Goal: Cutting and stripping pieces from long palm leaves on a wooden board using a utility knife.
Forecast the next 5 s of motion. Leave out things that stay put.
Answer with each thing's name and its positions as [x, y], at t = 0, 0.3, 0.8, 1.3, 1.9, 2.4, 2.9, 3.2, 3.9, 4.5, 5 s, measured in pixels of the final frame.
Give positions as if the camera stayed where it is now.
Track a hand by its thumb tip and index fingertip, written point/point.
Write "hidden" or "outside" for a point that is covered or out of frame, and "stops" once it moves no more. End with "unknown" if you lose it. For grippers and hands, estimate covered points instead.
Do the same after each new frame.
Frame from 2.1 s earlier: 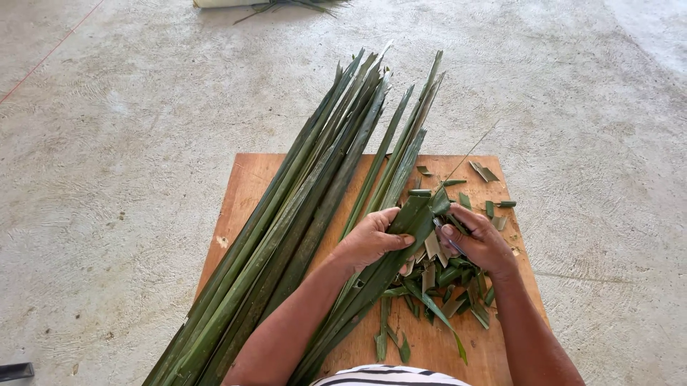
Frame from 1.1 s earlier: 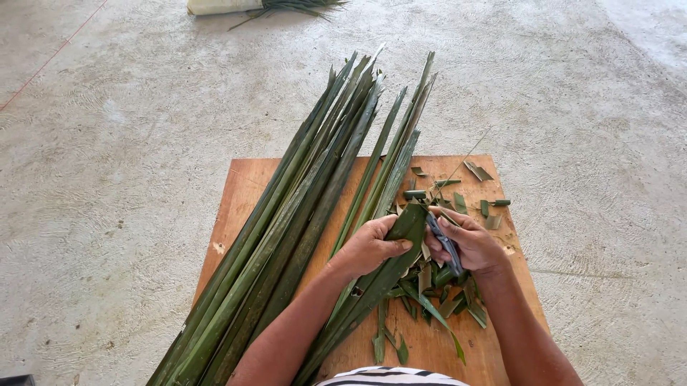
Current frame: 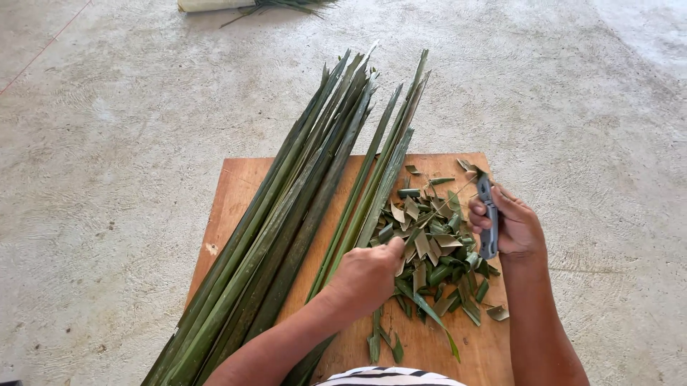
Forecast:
gray utility knife: [488, 219] [508, 210] [433, 267] [466, 240] [462, 244] [491, 215] [429, 265] [424, 270] [439, 269] [450, 261] [460, 254]
long palm leaf with exposed midrib: [365, 285] [367, 286] [355, 294] [349, 297] [347, 303] [347, 303] [361, 266] [370, 268] [374, 267] [377, 268] [381, 265]
left hand: [393, 257]/[391, 256] [384, 273]/[381, 267] [372, 265]/[381, 256] [365, 270]/[376, 260] [367, 281]/[366, 277] [367, 280]/[358, 278] [382, 236]/[379, 226] [391, 246]/[384, 231] [394, 242]/[394, 234] [394, 244]/[395, 234] [409, 231]/[413, 231]
right hand: [499, 189]/[481, 185] [529, 178]/[500, 169] [425, 244]/[402, 228] [464, 211]/[448, 207] [462, 213]/[436, 205] [497, 180]/[475, 174] [423, 237]/[407, 231] [415, 238]/[400, 231] [418, 238]/[410, 227] [417, 238]/[420, 217] [456, 231]/[435, 214]

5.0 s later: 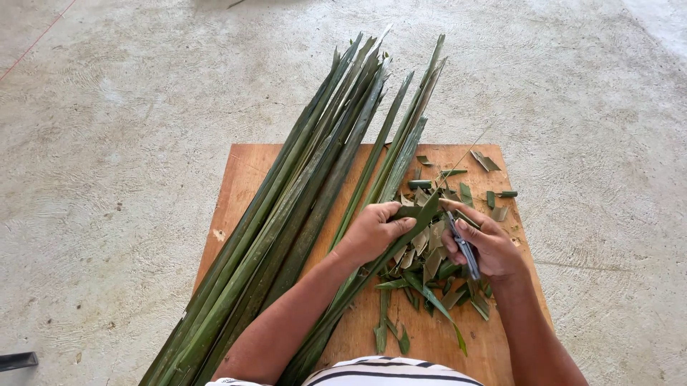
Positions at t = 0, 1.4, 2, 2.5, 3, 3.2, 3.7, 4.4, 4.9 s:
gray utility knife: [464, 246] hidden [456, 242] [442, 257] hidden hidden hidden [471, 241] [455, 250]
long palm leaf with exposed midrib: [384, 255] [388, 264] [391, 268] [381, 258] [381, 257] [380, 259] [382, 258] [390, 256] [392, 254]
left hand: [413, 222]/[417, 222] [412, 239]/[411, 234] [420, 242]/[419, 231] [403, 235]/[405, 218] [402, 234]/[408, 214] [403, 235]/[407, 214] [406, 237]/[408, 217] [409, 223]/[416, 220] [411, 232]/[410, 226]
right hand: [461, 222]/[439, 205] [443, 221]/[440, 197] [458, 216]/[440, 213] [434, 228]/[420, 221] [427, 231]/[422, 215] [427, 229]/[428, 208] [429, 231]/[431, 205] [471, 221]/[448, 202] [451, 230]/[433, 214]

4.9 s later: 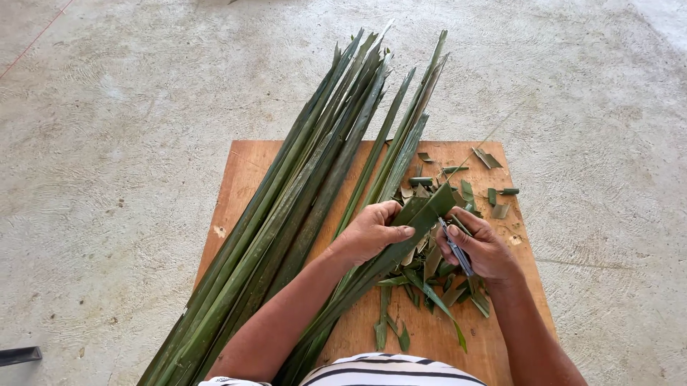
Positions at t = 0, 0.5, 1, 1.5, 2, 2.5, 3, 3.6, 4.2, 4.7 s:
gray utility knife: [456, 249] [455, 248] [454, 247] [453, 247] [469, 242] [478, 233] [453, 252] [460, 240] [439, 254] hidden
long palm leaf with exposed midrib: [393, 253] [392, 259] [387, 276] [379, 268] [374, 268] [372, 275] [385, 276] [385, 256] [382, 255] [377, 255]
left hand: [412, 231]/[412, 225] [414, 239]/[416, 233] [413, 254]/[411, 246] [408, 245]/[401, 235] [402, 243]/[401, 226] [393, 258]/[403, 244] [406, 251]/[407, 250] [411, 238]/[407, 236] [405, 239]/[409, 212] [396, 238]/[405, 212]
right hand: [452, 229]/[435, 212] [447, 234]/[439, 213] [457, 218]/[455, 196] [454, 221]/[426, 210] [473, 213]/[444, 200] [482, 206]/[453, 197] [456, 233]/[428, 218] [460, 215]/[438, 199] [430, 224]/[418, 218] [429, 226]/[429, 210]

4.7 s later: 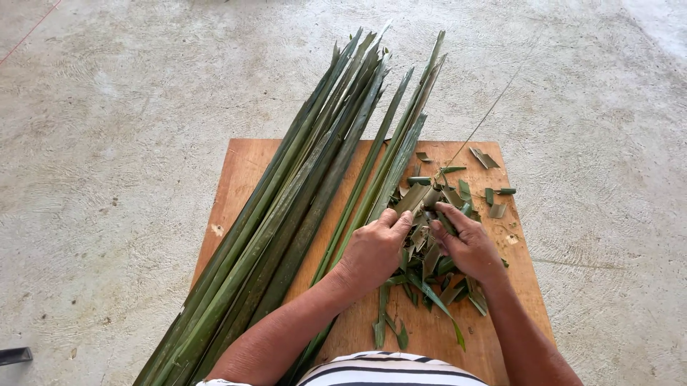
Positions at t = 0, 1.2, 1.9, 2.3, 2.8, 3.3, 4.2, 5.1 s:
gray utility knife: hidden [478, 240] [446, 244] [459, 238] [475, 231] [456, 246] [483, 226] [446, 252]
long palm leaf with exposed midrib: [378, 253] [384, 258] [388, 254] [389, 262] [387, 268] [390, 265] [372, 274] [381, 253]
left hand: [397, 237]/[407, 210] [410, 232]/[411, 228] [414, 229]/[417, 228] [419, 237]/[421, 236] [419, 237]/[418, 235] [419, 237]/[420, 228] [397, 248]/[398, 242] [402, 232]/[405, 211]
right hand: [431, 226]/[430, 209] [474, 214]/[456, 196] [438, 235]/[433, 225] [441, 233]/[439, 210] [468, 211]/[462, 190] [457, 220]/[435, 214] [491, 197]/[465, 188] [440, 224]/[423, 214]

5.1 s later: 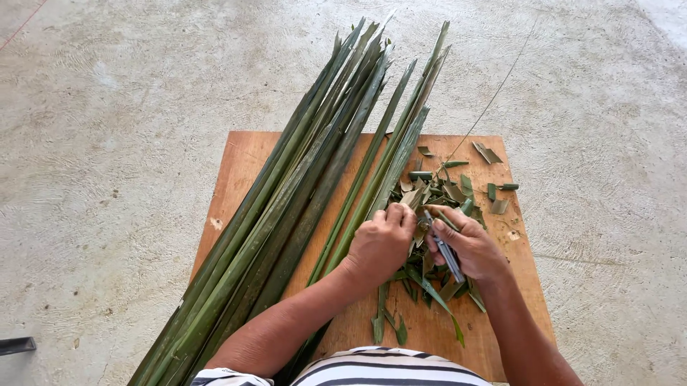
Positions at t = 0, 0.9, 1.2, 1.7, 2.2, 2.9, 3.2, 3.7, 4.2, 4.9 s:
gray utility knife: [445, 250] [445, 257] [449, 253] [457, 246] [465, 240] [444, 243] [459, 241] [454, 246] [468, 237] [488, 226]
long palm leaf with exposed midrib: [380, 251] [384, 255] [380, 254] [383, 260] [390, 248] [388, 253] [390, 260] [391, 261] [380, 267] [382, 272]
left hand: [401, 230]/[405, 208] [410, 232]/[412, 218] [409, 224]/[412, 210] [417, 234]/[416, 220] [410, 215]/[413, 216] [412, 212]/[415, 214] [417, 220]/[418, 223] [419, 223]/[418, 225] [418, 232]/[415, 230] [409, 249]/[413, 236]
right hand: [441, 222]/[423, 212] [432, 227]/[420, 211] [428, 228]/[426, 205] [445, 214]/[445, 194] [468, 219]/[446, 206] [436, 230]/[428, 214] [454, 228]/[447, 200] [445, 235]/[436, 209] [461, 216]/[459, 192] [487, 202]/[465, 187]

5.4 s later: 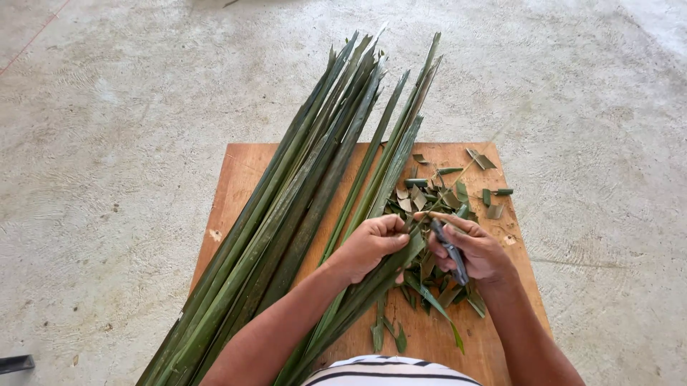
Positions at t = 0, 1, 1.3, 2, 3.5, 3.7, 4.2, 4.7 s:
gray utility knife: [451, 252] [453, 251] [463, 239] [434, 265] [452, 250] [441, 258] [440, 255] [438, 250]
long palm leaf with exposed midrib: [380, 277] [388, 268] [389, 260] [378, 257] [381, 254] [383, 254] [386, 256] [385, 267]
left hand: [408, 237]/[408, 241] [420, 239]/[414, 229] [417, 250]/[409, 239] [400, 238]/[401, 228] [400, 223]/[400, 223] [400, 223]/[399, 225] [402, 223]/[399, 224] [411, 236]/[409, 233]
right hand: [452, 227]/[425, 215] [459, 223]/[435, 212] [471, 211]/[444, 196] [425, 232]/[411, 222] [454, 227]/[429, 213] [442, 237]/[423, 219] [434, 237]/[419, 222] [432, 245]/[424, 224]

